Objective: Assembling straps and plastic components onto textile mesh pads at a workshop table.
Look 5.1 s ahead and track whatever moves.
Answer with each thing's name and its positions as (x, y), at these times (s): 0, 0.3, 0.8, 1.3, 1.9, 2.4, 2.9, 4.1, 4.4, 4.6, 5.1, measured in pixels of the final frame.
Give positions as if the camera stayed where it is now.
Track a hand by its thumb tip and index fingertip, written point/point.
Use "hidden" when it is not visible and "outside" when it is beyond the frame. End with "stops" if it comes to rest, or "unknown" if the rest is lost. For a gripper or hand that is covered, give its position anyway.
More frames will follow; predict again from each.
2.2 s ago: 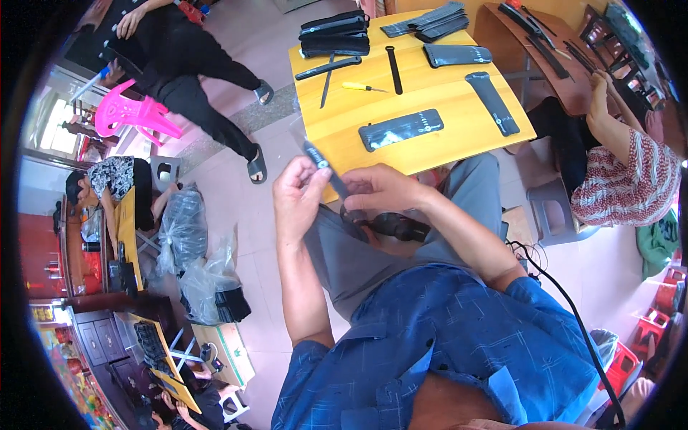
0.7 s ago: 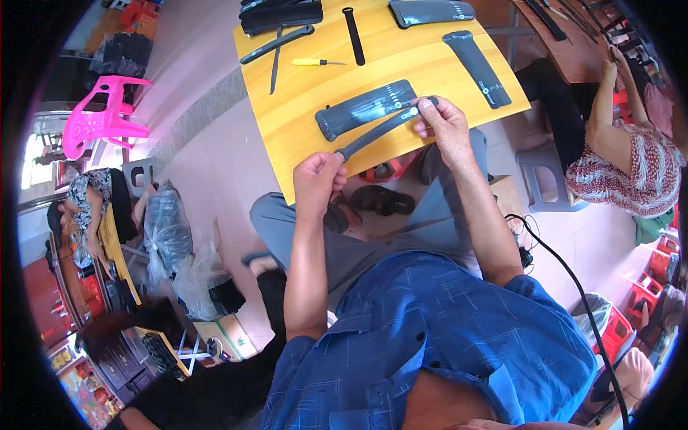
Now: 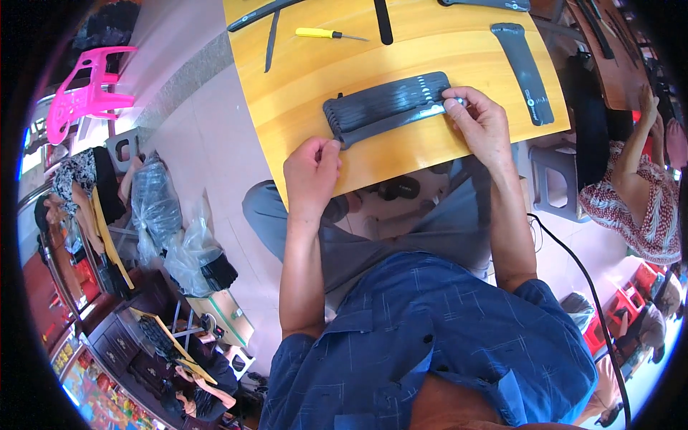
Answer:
left hand: (334, 143)/(337, 152) (337, 143)/(336, 151) (336, 141)/(334, 153) (336, 140)/(334, 153) (336, 141)/(332, 154) (336, 142)/(333, 152) (336, 140)/(333, 151) (335, 139)/(332, 148) (334, 135)/(330, 144) (336, 132)/(330, 143) (375, 156)/(355, 129)
right hand: (445, 102)/(444, 96) (449, 100)/(446, 96) (448, 102)/(447, 97) (448, 104)/(448, 99) (447, 104)/(447, 99) (446, 103)/(448, 98) (445, 104)/(447, 100) (444, 102)/(447, 98) (441, 99)/(445, 95) (440, 95)/(448, 90) (417, 122)/(422, 91)

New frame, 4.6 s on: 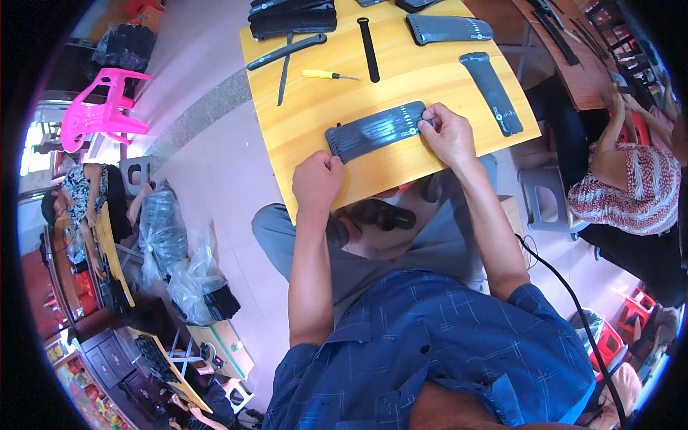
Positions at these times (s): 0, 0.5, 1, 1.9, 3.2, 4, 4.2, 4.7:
black strap with buckle loop: (369, 49) (369, 49) (369, 49) (369, 49) (369, 49) (367, 47) (358, 45) (399, 50)
left hand: (335, 158)/(330, 169) (367, 176)/(350, 152) (378, 186)/(351, 148) (367, 192)/(341, 151) (359, 193)/(342, 151) stops
right hand: (420, 122)/(427, 118) (401, 145)/(403, 118) (390, 171)/(391, 134) (386, 163)/(407, 122) (368, 170)/(375, 123) (365, 60)/(383, 53) (372, 59)/(382, 52) (403, 64)/(405, 59)

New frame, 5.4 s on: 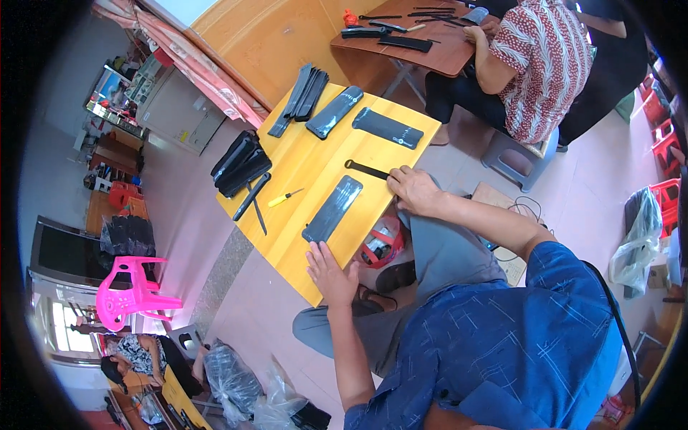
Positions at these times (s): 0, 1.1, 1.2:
black strap with buckle loop: (372, 172) (368, 250) (369, 250)
left hand: (354, 264)/(321, 243) (340, 273)/(337, 262) (341, 275)/(340, 266)
right hand: (399, 194)/(397, 184) (395, 231)/(390, 226) (394, 230)/(389, 226)

